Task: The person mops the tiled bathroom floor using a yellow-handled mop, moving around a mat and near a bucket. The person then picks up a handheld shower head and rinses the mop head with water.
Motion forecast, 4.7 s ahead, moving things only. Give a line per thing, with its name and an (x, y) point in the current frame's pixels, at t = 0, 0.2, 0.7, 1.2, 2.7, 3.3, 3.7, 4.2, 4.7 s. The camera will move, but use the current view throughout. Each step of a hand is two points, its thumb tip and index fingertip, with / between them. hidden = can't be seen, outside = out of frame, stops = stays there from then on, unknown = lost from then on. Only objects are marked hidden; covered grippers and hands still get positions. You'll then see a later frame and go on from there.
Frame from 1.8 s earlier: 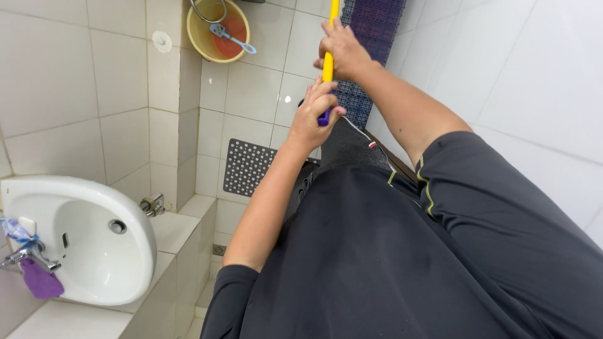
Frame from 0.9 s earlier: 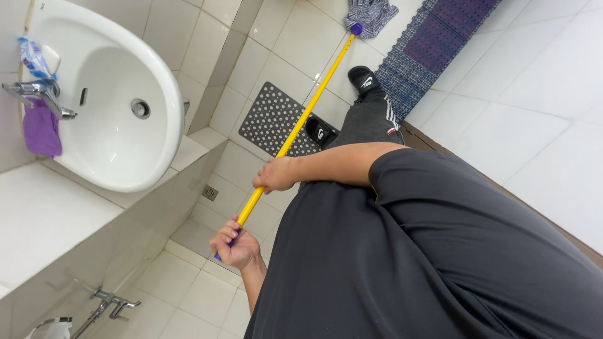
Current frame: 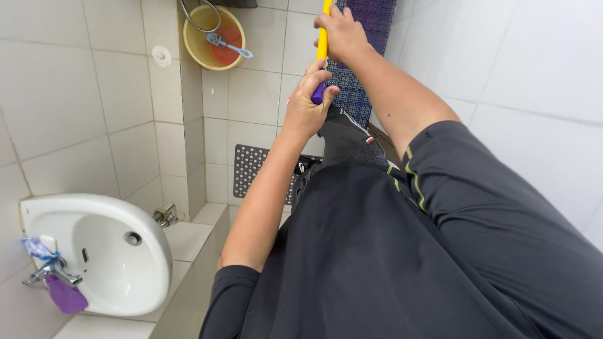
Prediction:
yellow-handled string mop: (322, 45) (308, 54) (254, 156) (255, 180) (270, 183) (288, 117) (311, 32) (272, 123) (266, 186)
left hand: (339, 88)/(329, 74) (313, 105)/(308, 97) (220, 271)/(224, 268) (215, 304)/(231, 302) (251, 306)/(242, 293) (278, 209)/(286, 201) (312, 86)/(323, 75) (265, 211)/(272, 204) (261, 300)/(265, 299)
right hand: (318, 45)/(318, 27) (297, 81)/(295, 62) (253, 226)/(236, 218) (252, 247)/(250, 237) (261, 256)/(263, 240) (276, 166)/(283, 158) (305, 60)/(296, 44) (269, 186)/(258, 177) (265, 272)/(266, 258)

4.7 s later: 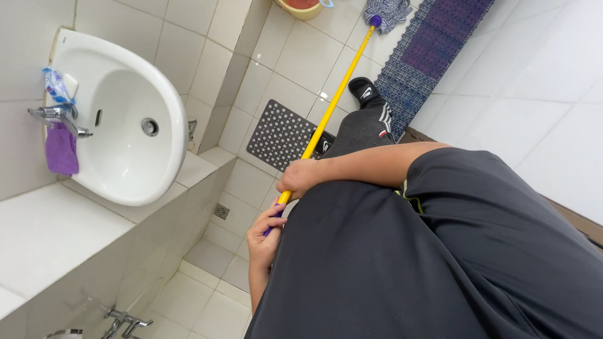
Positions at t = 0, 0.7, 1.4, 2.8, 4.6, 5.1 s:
yellow-handled string mop: (329, 112) outside (369, 32) outside hidden (362, 53)
left hand: (279, 226)/(286, 223) (397, 43)/(404, 44) (315, 132)/(321, 124) (424, 39)/(429, 26) (393, 45)/(392, 39) (368, 66)/(368, 55)
right hand: (289, 203)/(293, 192) (383, 24)/(392, 17) (324, 103)/(326, 91) (405, 14)/(411, 2) unknown

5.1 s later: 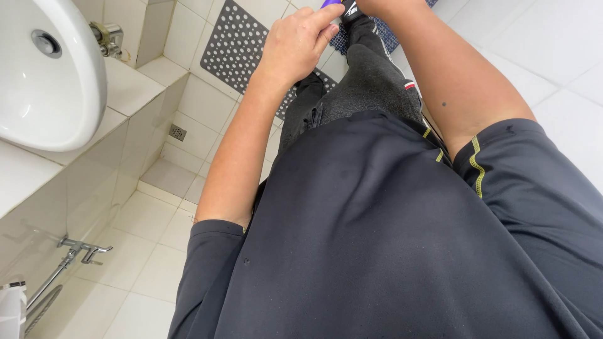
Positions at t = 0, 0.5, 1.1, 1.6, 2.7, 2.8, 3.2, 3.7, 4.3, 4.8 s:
yellow-handled string mop: (331, 4) (317, 19) (325, 47) outside (284, 77) (296, 61) outside outside outside (351, 119)
left hand: (336, 27)/(339, 7) (303, 61)/(309, 47) (259, 165)/(265, 153) outside (214, 195)/(220, 185) (226, 182)/(232, 172) (334, 82)/(334, 40) (399, 14)/outside (315, 97)/(351, 52) (328, 178)/(381, 167)

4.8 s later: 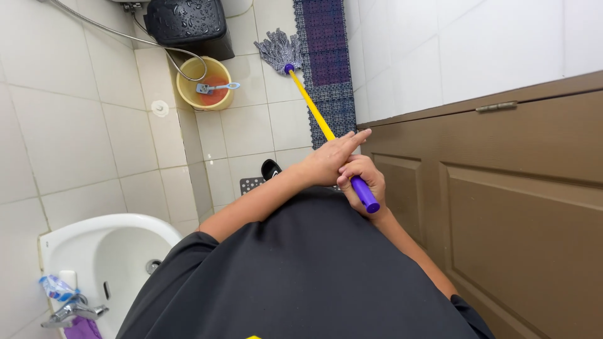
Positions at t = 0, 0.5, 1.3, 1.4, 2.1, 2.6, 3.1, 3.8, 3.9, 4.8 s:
yellow-handled string mop: (317, 113) (347, 131) (307, 55) (302, 48) (335, 139) (345, 180) (297, 119) (325, 175) (333, 197) (297, 151)
left hand: (352, 171)/(365, 129) (377, 187)/(390, 175) (316, 93)/(324, 84) (314, 84)/(319, 75) (369, 220)/(373, 209) (371, 258)/(383, 247) (310, 175)/(318, 159) (361, 254)/(365, 238) (372, 280)/(374, 264) (314, 198)/(318, 181)
right hand: (339, 177)/(347, 174) (392, 222)/(385, 204) (313, 99)/(313, 89) (307, 88)/(310, 76) (389, 248)/(392, 231) (396, 291)/(399, 276) (312, 194)/(324, 177) (378, 281)/(380, 266) (393, 308)/(395, 293) (322, 223)/(327, 209)

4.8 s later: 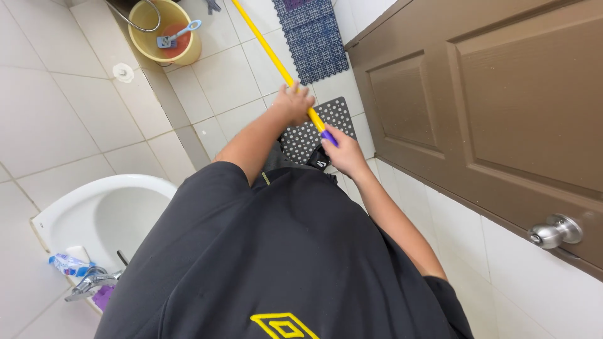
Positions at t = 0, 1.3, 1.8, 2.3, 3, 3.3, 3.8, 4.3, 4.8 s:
yellow-handled string mop: (281, 68) (324, 119) (275, 55) (320, 119) (301, 85) (280, 51) (326, 107) (369, 118) (315, 42)
left hand: (312, 122)/(313, 102) (369, 194)/(372, 192) (298, 99)/(302, 89) (366, 198)/(375, 183) (330, 154)/(339, 137) (311, 124)/(315, 92) (366, 161)/(374, 141) (421, 170)/(414, 160) (391, 42)/(381, 42)
right hand: (325, 142)/(328, 127) (402, 231)/(399, 220) (312, 133)/(314, 113) (396, 232)/(393, 215) (348, 172)/(350, 157) (315, 110)/(315, 94) (399, 195)/(397, 182) (496, 195)/(476, 198) outside

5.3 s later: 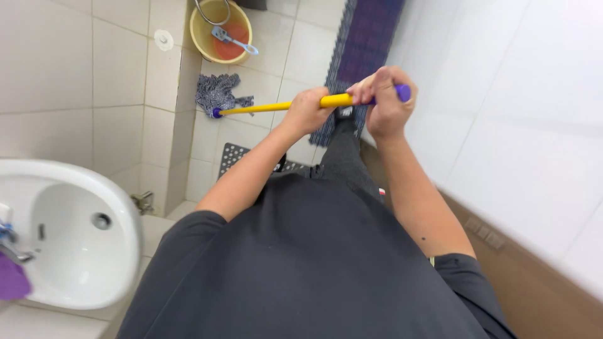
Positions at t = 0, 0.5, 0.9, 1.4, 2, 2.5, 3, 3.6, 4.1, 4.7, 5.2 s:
yellow-handled string mop: (285, 105) (257, 74) (251, 71) outside outside (281, 41) (265, 25) outside (229, 31) (211, 130) (245, 215)
left hand: (336, 107)/(327, 106) (314, 60)/(301, 75) (318, 37)/(309, 57) outside outside outside outside outside outside (220, 92)/(224, 92) (257, 171)/(258, 170)
right hand: (386, 74)/(376, 93) (351, 60)/(354, 67) (360, 34)/(365, 29) outside outside outside outside outside outside (233, 50)/(237, 55) (279, 168)/(278, 163)

